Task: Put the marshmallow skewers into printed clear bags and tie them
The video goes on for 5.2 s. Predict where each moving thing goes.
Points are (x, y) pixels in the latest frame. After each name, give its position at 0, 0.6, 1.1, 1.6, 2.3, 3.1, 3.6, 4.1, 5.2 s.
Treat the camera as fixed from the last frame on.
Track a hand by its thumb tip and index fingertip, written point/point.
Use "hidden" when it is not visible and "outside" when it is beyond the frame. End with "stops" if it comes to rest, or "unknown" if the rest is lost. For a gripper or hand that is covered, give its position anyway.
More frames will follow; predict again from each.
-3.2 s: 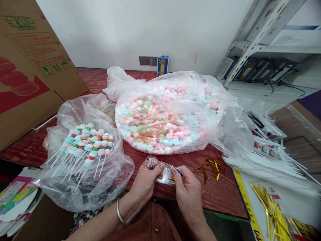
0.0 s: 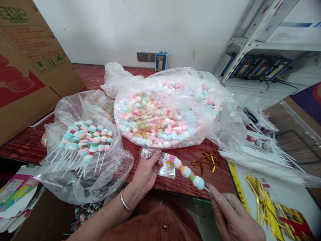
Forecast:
printed clear bag: (155, 157) (157, 160) (157, 159) (160, 159) (158, 158) (157, 155) (158, 154) (164, 158) (169, 157)
pastel marshmallow skewer: (185, 171) (169, 176) (165, 173) (163, 166) (162, 164) (161, 163) (160, 160) (163, 156) (168, 155)
left hand: (161, 151)/(156, 151) (158, 147)/(158, 150) (159, 147)/(160, 149) (165, 150)/(167, 153) (159, 148)/(169, 154) (165, 149)/(165, 155) (166, 147)/(165, 153) (174, 156)/(175, 164) (177, 169)/(179, 162)
right hand: (211, 201)/(206, 183) (188, 200)/(179, 205) (184, 197)/(181, 199) (172, 182)/(170, 195) (176, 183)/(176, 194) (173, 182)/(172, 192) (174, 178)/(169, 190) (175, 178)/(172, 179) unknown

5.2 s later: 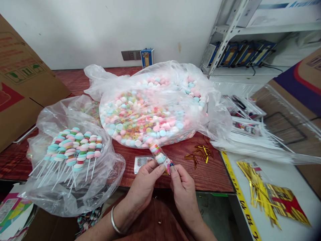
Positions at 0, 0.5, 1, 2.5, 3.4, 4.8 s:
printed clear bag: (159, 155) (158, 154) (156, 154) (163, 144) (184, 153) (178, 146)
pastel marshmallow skewer: (157, 154) (158, 154) (156, 154) (163, 144) (184, 153) (178, 146)
gold twist tie: hidden hidden hidden (177, 167) (172, 155) (170, 159)
left hand: (166, 166)/(169, 159) (166, 170)/(170, 162) (159, 163)/(159, 161) (170, 157)/(170, 158) (166, 159)/(174, 162) (173, 156)/(173, 160)

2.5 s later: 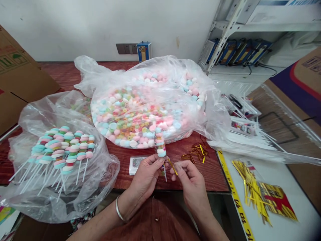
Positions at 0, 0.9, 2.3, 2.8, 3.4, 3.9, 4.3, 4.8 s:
printed clear bag: (160, 145) (181, 154) (175, 146) (178, 146) (177, 164) (137, 210) hidden hidden
pastel marshmallow skewer: (160, 145) (181, 154) (175, 146) (178, 146) (177, 164) (137, 210) hidden hidden
gold twist tie: (174, 169) (169, 156) (167, 160) (167, 159) (180, 174) (149, 185) hidden hidden
left hand: (167, 159)/(167, 159) (163, 159)/(171, 163) (170, 157)/(169, 161) (167, 159)/(171, 157) (161, 174)/(179, 178) (153, 190)/(158, 162) unknown
right hand: (177, 165)/(175, 170) (174, 166)/(172, 173) (169, 160)/(170, 163) (171, 160)/(169, 166) (178, 175)/(180, 184) (151, 192)/(152, 201) (160, 158)/(158, 153) (167, 159)/(161, 157)

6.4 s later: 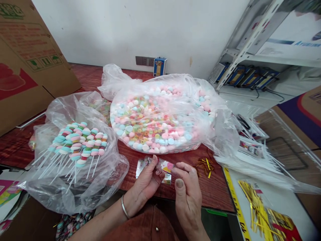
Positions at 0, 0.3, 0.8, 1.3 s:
printed clear bag: (160, 165) (158, 165) (155, 164) (152, 164)
left hand: (158, 156)/(157, 161) (161, 162)/(160, 163) unknown
right hand: (178, 179)/(171, 169) (173, 174)/(171, 168) (111, 173)/(104, 167) (80, 171)/(80, 175)

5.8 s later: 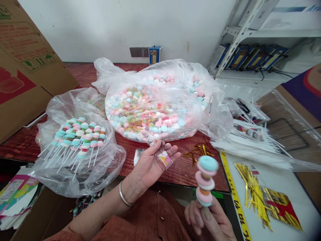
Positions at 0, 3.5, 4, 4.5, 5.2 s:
pastel marshmallow skewer: (206, 181) (186, 181) hidden hidden (184, 178)
left hand: (161, 140)/(164, 142) (169, 145)/(169, 146) (169, 145)/(170, 147) (169, 144)/(170, 148) (171, 144)/(173, 149)

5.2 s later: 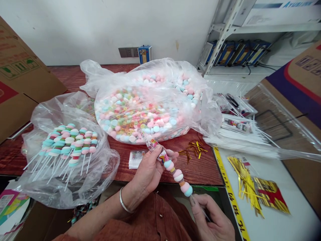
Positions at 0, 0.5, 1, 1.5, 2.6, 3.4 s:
printed clear bag: (156, 149) (159, 149) (157, 147) (158, 152) (162, 164) (155, 154)
pastel marshmallow skewer: (179, 177) (182, 174) (193, 154) (179, 144) (173, 147) (199, 172)
left hand: (163, 145)/(166, 149) (163, 147)/(168, 150) (165, 148)/(174, 149) (166, 152)/(173, 151) (168, 159)/(165, 162) (156, 147)/(152, 149)
right hand: (192, 200)/(189, 205) (195, 195)/(194, 208) (192, 177)/(186, 180) (177, 165)/(174, 167) (172, 173)/(177, 172) (213, 196)/(206, 198)

